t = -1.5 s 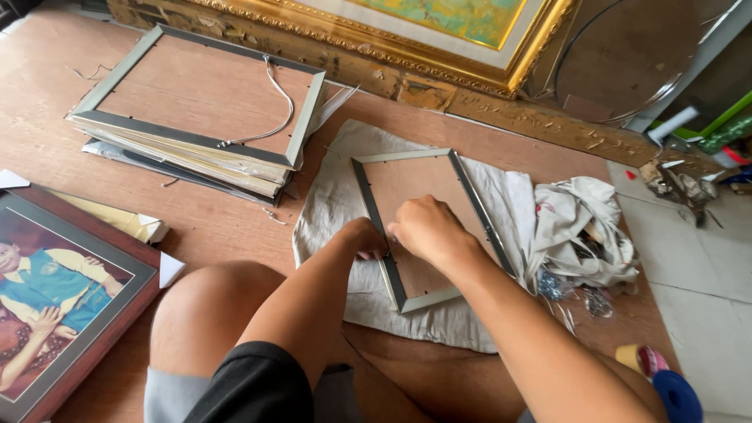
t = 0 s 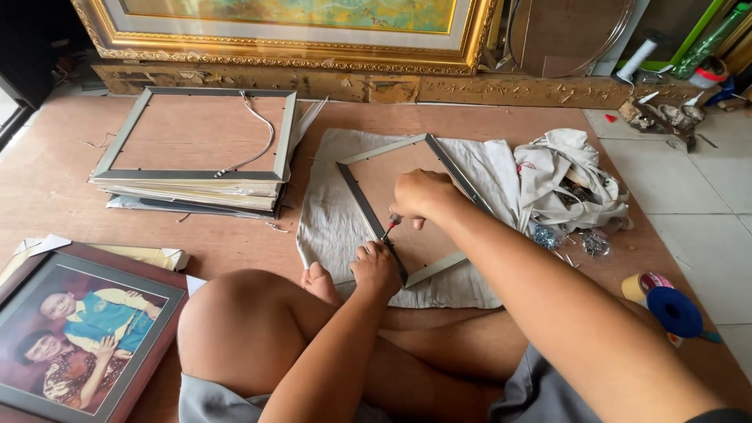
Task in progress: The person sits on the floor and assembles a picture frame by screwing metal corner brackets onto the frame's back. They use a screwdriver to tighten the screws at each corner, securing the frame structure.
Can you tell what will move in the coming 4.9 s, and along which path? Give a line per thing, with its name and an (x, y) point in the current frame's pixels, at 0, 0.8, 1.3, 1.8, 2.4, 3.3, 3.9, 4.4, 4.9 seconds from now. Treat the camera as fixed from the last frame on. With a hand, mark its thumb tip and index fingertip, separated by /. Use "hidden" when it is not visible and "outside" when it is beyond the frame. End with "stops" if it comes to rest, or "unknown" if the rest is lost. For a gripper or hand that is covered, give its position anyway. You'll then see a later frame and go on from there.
left hand: (390, 270)/(375, 247) (384, 263)/(376, 252) (386, 277)/(382, 251) (388, 281)/(383, 251) (393, 288)/(381, 252) (389, 293)/(381, 251) stops
right hand: (394, 211)/(410, 212) (389, 219)/(389, 221) (388, 212)/(384, 220) (391, 217)/(382, 222) (404, 209)/(404, 216) (392, 212)/(382, 217) (378, 210)/(384, 214) (374, 213)/(384, 219) (376, 219)/(378, 225)

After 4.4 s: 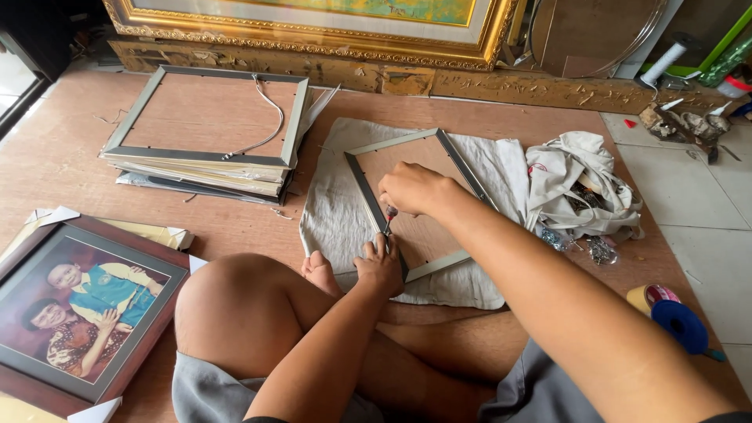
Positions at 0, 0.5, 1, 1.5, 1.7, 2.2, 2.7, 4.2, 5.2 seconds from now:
right hand: (386, 200)/(396, 207) (387, 206)/(389, 213) (386, 207)/(389, 202) (382, 203)/(387, 205) (394, 203)/(397, 202) (400, 196)/(403, 202) (415, 202)/(407, 211) (401, 202)/(403, 208) (419, 196)/(402, 200)

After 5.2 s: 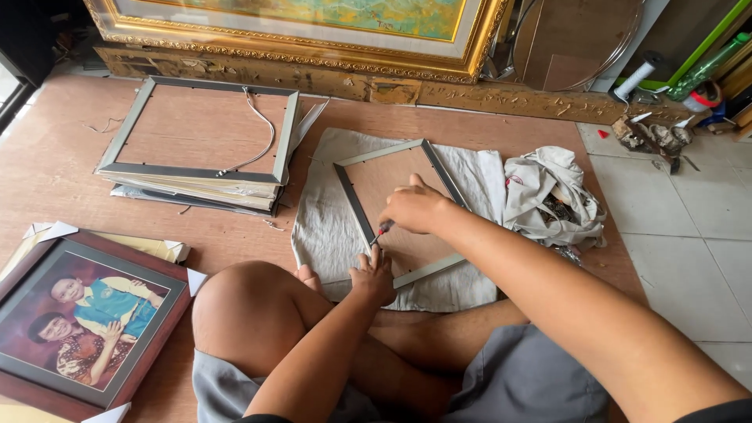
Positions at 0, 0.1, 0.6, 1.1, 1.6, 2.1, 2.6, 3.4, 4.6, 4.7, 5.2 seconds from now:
right hand: (399, 220)/(384, 223) (396, 228)/(382, 232) (394, 228)/(374, 215) (385, 223)/(387, 227) (374, 216)/(379, 222) (393, 225)/(386, 231) (392, 219)/(375, 214) (390, 231)/(380, 232) (386, 221)/(384, 226) (373, 227)/(374, 229) (387, 213)/(382, 225)

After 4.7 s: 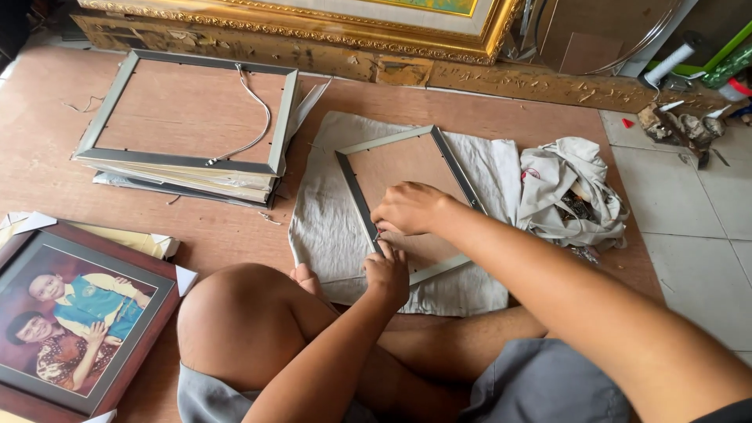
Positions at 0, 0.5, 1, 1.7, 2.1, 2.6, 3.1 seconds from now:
red and black screwdriver: (382, 228) (386, 224) (399, 228) (383, 231) (497, 203) (492, 206) (488, 214)
gray picture frame with plywood back: (419, 202) (420, 203) (419, 204) (420, 204) (425, 202) (425, 197) (417, 177)
left hand: (403, 287)/(395, 256) (401, 289)/(394, 258) (404, 291)/(397, 256) (410, 290)/(396, 257) (396, 240)/(372, 231) (398, 208)/(365, 205) (388, 202)/(366, 186)
right hand: (383, 223)/(383, 224) (398, 207)/(392, 220) (406, 211)/(420, 215) (384, 218)/(392, 214) (494, 216)/(490, 221) (487, 214)/(489, 224) (477, 229)/(477, 226)

